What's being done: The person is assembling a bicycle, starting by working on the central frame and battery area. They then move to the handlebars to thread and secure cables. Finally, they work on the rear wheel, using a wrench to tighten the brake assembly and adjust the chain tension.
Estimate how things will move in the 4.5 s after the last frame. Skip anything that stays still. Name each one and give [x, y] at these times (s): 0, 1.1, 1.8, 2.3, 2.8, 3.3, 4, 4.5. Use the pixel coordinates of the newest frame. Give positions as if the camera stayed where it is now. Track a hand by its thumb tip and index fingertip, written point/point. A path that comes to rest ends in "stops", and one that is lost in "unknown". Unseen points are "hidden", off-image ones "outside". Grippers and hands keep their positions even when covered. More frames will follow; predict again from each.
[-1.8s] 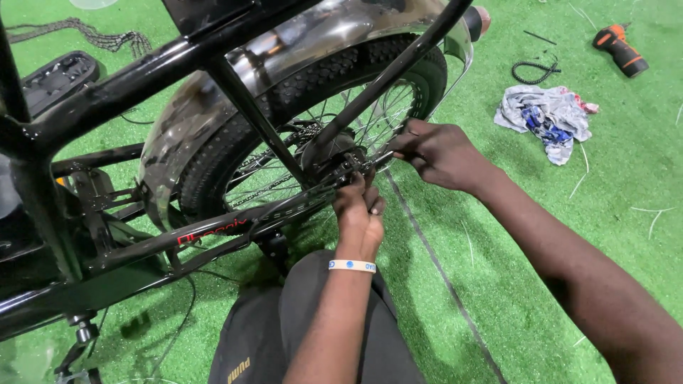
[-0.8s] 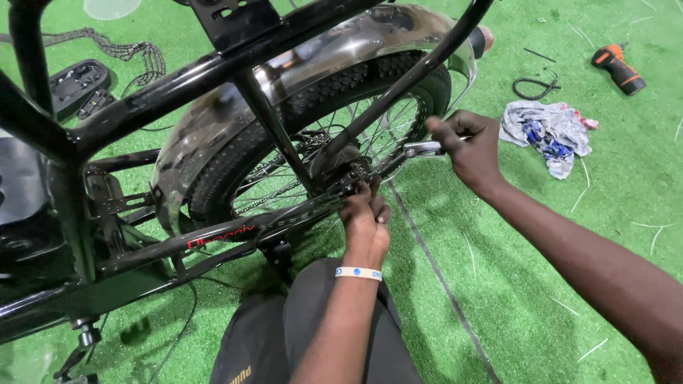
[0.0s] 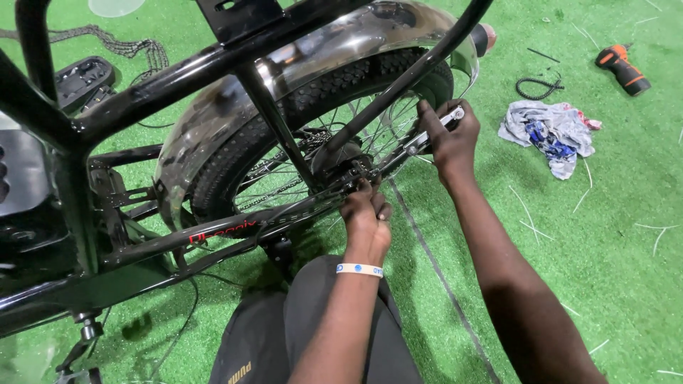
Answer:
folding hex key multi-tool: [438, 127] [421, 153] [414, 150] [415, 154] [415, 151] [412, 161] [412, 158] [403, 162]
right hand: [421, 101]/[438, 112] [421, 162]/[418, 153] [413, 177]/[411, 138] [413, 165]/[429, 152] [426, 171]/[419, 171] [419, 203]/[426, 170] [394, 173]/[415, 160] [394, 173]/[400, 165]

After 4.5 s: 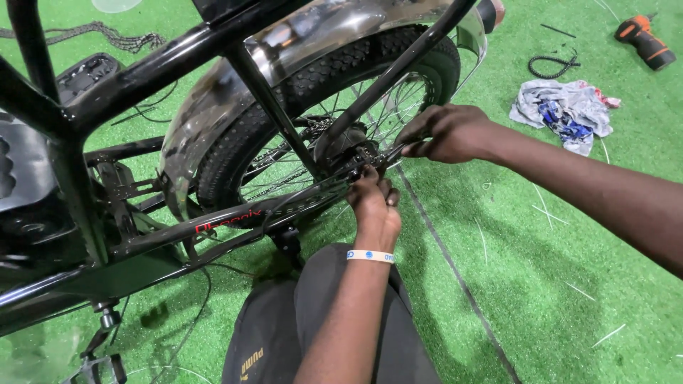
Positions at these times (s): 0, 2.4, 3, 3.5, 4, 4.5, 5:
folding hex key multi-tool: [411, 143] [406, 137] [408, 137] [403, 142] [399, 148] [405, 134] [390, 159]
left hand: [370, 175]/[371, 169] [362, 173]/[362, 171] [366, 177]/[362, 171] [361, 179]/[359, 174] [358, 175]/[364, 178] [311, 214]/[304, 208] [294, 214]/[298, 194]
right hand: [401, 155]/[408, 146] [420, 136]/[413, 138] [409, 145]/[415, 142] [414, 144]/[427, 147] [409, 153]/[413, 150] [385, 140]/[395, 142] [375, 161]/[376, 152]

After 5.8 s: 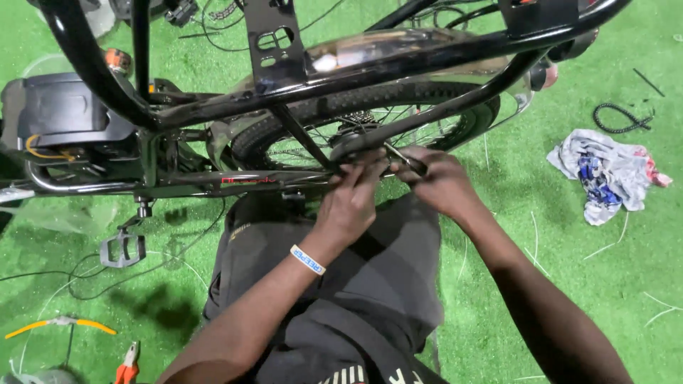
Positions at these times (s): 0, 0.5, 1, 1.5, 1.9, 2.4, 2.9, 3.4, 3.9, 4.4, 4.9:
folding hex key multi-tool: [409, 163] [406, 157] [408, 156] [406, 159] [404, 151] [416, 146] [420, 156] [420, 149] [408, 151] [419, 145] [416, 144]
left hand: [368, 183]/[384, 158] [360, 182]/[367, 173] [346, 178]/[321, 168] [368, 187]/[381, 145] [368, 176]/[376, 139] [373, 179]/[371, 133] [371, 177]/[372, 132] [373, 179]/[376, 137] [370, 181]/[374, 142] [374, 182]/[381, 136] [381, 185]/[378, 142]
right hand: [394, 175]/[394, 156] [406, 165]/[393, 156] [400, 157]/[395, 160] [401, 160]/[410, 163] [397, 153]/[407, 155] [405, 148]/[407, 153] [427, 173]/[420, 164] [420, 161]/[427, 153] [414, 155]/[423, 150] [421, 160]/[418, 153] [429, 153]/[432, 157]

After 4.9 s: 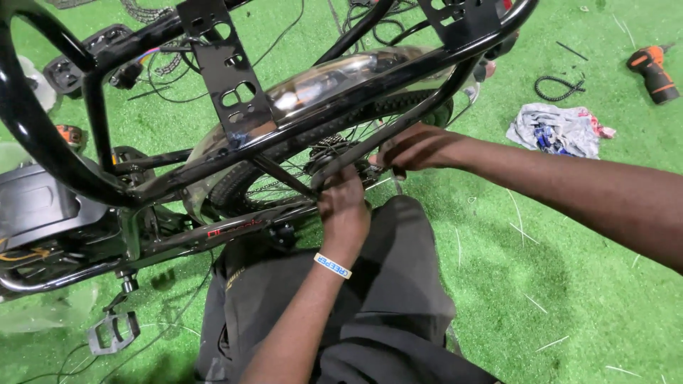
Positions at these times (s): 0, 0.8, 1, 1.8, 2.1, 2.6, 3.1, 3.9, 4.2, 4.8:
folding hex key multi-tool: [382, 161] [392, 169] [382, 167] [390, 163] [393, 173] [390, 167] [389, 165] [386, 160] [386, 164] [388, 167]
left hand: [358, 206]/[346, 168] [355, 198]/[365, 192] [357, 195]/[368, 190] [376, 202]/[369, 171] [366, 169]/[363, 166] [365, 195]/[357, 159] [321, 213]/[308, 197] [345, 201]/[346, 194] [344, 193]/[349, 185] [343, 193]/[357, 193]

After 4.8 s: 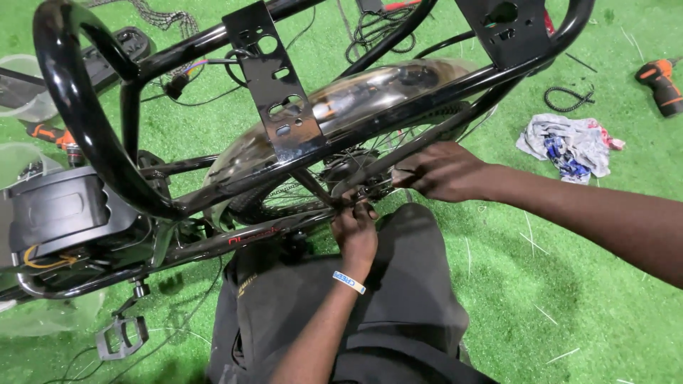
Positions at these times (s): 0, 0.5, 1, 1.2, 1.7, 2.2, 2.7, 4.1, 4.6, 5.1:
folding hex key multi-tool: [402, 175] [403, 173] [410, 172] [417, 168] [425, 203] [430, 187] [431, 237] [408, 244] [424, 195] [410, 216]
left hand: [358, 201]/[372, 200] [360, 201]/[365, 190] [381, 218]/[362, 200] [378, 214]/[377, 208] [371, 205]/[375, 205] [376, 207]/[375, 206] [382, 237]/[379, 220] [380, 214]/[391, 196] [388, 231]/[399, 210] [369, 233]/[360, 216]
right hand: [418, 185]/[410, 188] [396, 171]/[411, 177] [403, 172]/[410, 182] [404, 172]/[410, 179] [424, 179]/[416, 185] [411, 185]/[408, 180] [418, 212]/[418, 207] [410, 218]/[408, 214] [412, 194]/[410, 190] [392, 200]/[397, 192]

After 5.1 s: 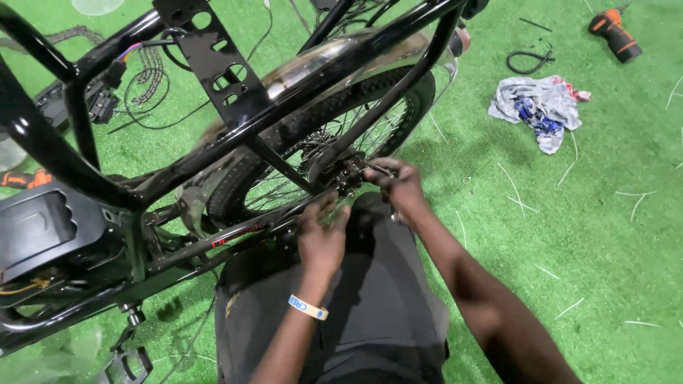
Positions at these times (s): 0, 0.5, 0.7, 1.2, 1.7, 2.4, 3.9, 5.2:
folding hex key multi-tool: [388, 186] [377, 175] [374, 173] [369, 176] [226, 351] [230, 295] outside outside
left hand: [346, 209]/[334, 195] [335, 181]/[345, 186] [330, 175]/[342, 183] [261, 284]/[259, 273] outside outside outside outside
right hand: [366, 172]/[370, 163] [361, 172]/[358, 169] [359, 171]/[359, 169] [357, 174]/[360, 170] [191, 341]/[201, 322] [197, 256]/[230, 244] outside outside

